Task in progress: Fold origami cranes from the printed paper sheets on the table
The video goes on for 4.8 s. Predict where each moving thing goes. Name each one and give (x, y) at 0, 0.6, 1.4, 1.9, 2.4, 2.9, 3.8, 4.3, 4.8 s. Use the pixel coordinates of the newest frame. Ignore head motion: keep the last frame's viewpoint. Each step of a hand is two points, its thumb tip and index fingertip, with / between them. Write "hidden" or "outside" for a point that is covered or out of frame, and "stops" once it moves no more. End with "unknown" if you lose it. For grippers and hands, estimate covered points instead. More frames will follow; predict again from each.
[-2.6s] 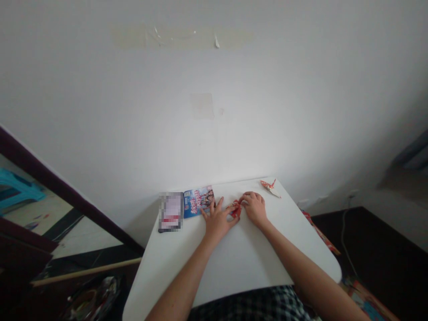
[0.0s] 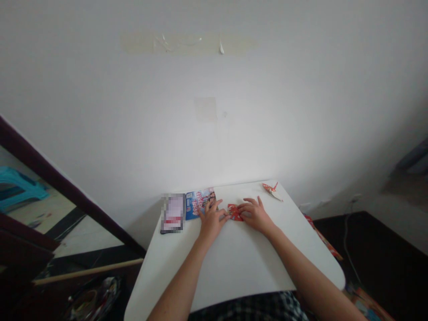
left hand: (228, 217)/(228, 218) (229, 215)/(228, 215) (230, 215)/(232, 210) (230, 215)/(231, 211) (229, 214)/(230, 213) (230, 214)/(230, 211) (228, 217)/(229, 215) (228, 216)/(230, 211) (228, 217)/(230, 215)

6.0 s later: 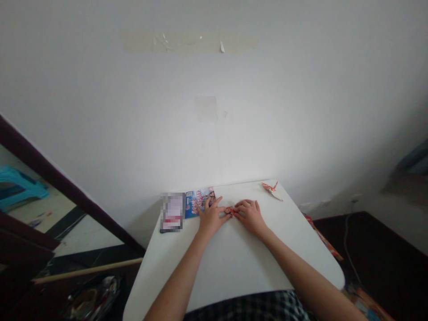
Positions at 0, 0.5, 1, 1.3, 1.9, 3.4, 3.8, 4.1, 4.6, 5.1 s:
right hand: (234, 214)/(233, 213) (232, 215)/(234, 211) (239, 217)/(233, 212) (245, 218)/(233, 212) (239, 218)/(234, 214) (240, 215)/(233, 211) (238, 214)/(236, 212) (239, 215)/(236, 212) stops

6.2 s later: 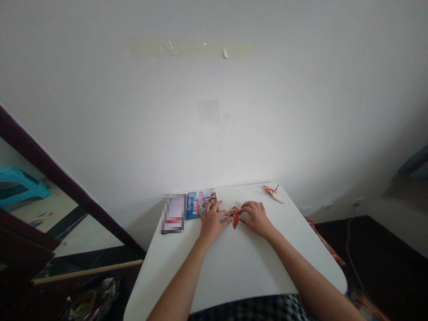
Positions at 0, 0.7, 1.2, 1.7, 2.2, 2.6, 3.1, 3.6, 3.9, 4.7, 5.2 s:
left hand: (230, 220)/(230, 217) (231, 219)/(231, 209) (231, 219)/(231, 210) (232, 220)/(232, 211) (232, 220)/(233, 217) (233, 222)/(232, 219) (233, 221)/(234, 217) (233, 220)/(232, 218) (233, 219)/(231, 217) (233, 221)/(232, 215) (233, 221)/(235, 217)

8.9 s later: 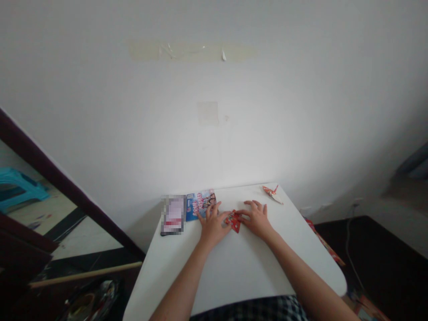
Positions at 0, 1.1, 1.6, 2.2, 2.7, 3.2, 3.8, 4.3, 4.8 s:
right hand: (240, 218)/(236, 213) (243, 216)/(242, 218) (245, 223)/(239, 220) (242, 225)/(240, 224) (241, 221)/(241, 221) (242, 218)/(240, 218) (243, 214)/(242, 216) (243, 208)/(241, 211) (242, 215)/(239, 212)

